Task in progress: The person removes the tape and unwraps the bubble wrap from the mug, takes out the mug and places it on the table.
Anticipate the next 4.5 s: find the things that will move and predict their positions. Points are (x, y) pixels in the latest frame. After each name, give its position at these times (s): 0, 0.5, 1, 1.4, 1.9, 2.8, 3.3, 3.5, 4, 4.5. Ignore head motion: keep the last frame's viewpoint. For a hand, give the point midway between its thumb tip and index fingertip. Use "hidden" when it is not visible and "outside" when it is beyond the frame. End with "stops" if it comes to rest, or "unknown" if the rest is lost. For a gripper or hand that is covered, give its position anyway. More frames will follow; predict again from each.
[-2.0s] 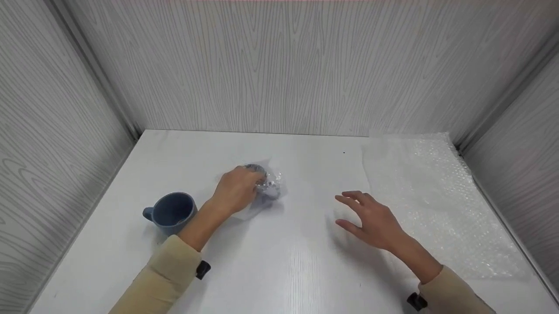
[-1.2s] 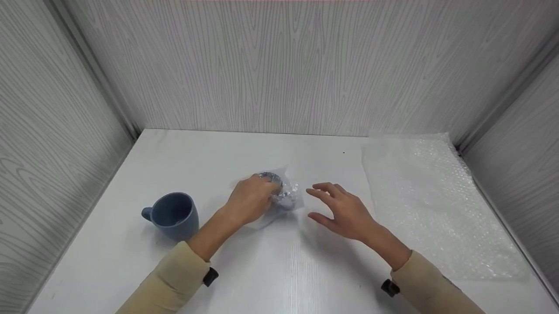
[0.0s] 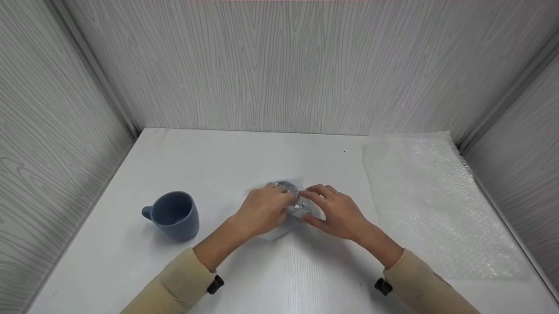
left hand: (287, 200) (277, 191) (265, 184) (266, 184) (267, 186) (275, 199) (276, 198) (275, 197) (275, 197) (279, 204)
right hand: (297, 202) (297, 202) (296, 203) (294, 206) (292, 208) (292, 209) (292, 214) (291, 215) (290, 215) (295, 213)

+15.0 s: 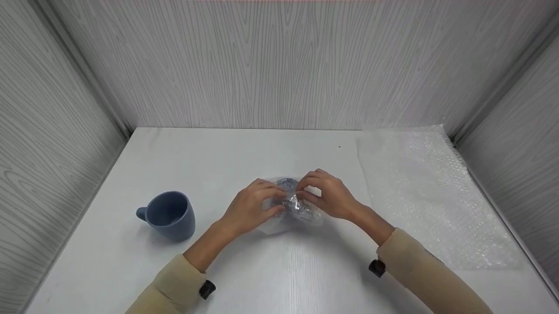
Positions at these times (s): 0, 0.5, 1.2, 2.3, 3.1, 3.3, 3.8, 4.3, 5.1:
right hand: (294, 190) (295, 184) (298, 173) (299, 157) (295, 152) (296, 152) (293, 155) (300, 151) (309, 161)

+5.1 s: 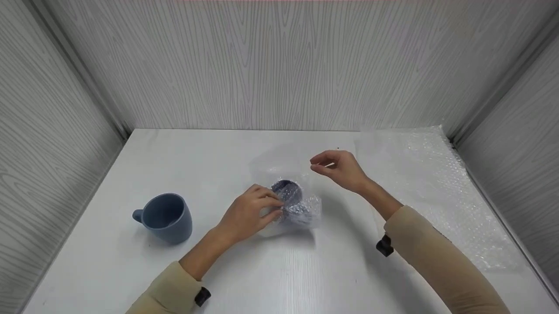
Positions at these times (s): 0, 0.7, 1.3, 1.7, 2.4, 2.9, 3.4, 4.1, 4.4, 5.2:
left hand: (278, 206) (279, 205) (279, 205) (279, 205) (278, 208) (278, 216) (277, 223) (277, 234) (274, 231) (268, 218)
right hand: (307, 162) (298, 175) (292, 179) stops

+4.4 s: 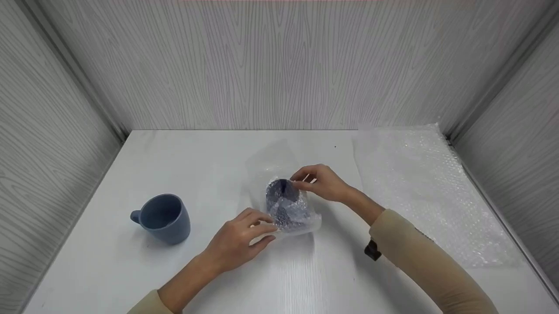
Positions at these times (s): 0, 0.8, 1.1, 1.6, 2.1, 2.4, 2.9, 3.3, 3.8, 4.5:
bubble wrap sheet: (285, 199) (285, 199) (285, 199) (285, 200) (285, 204) (285, 205) stops
left hand: (272, 230) (266, 217) (268, 225) (270, 235) (277, 253) (280, 262) (284, 276) (284, 281) (282, 279) (274, 248)

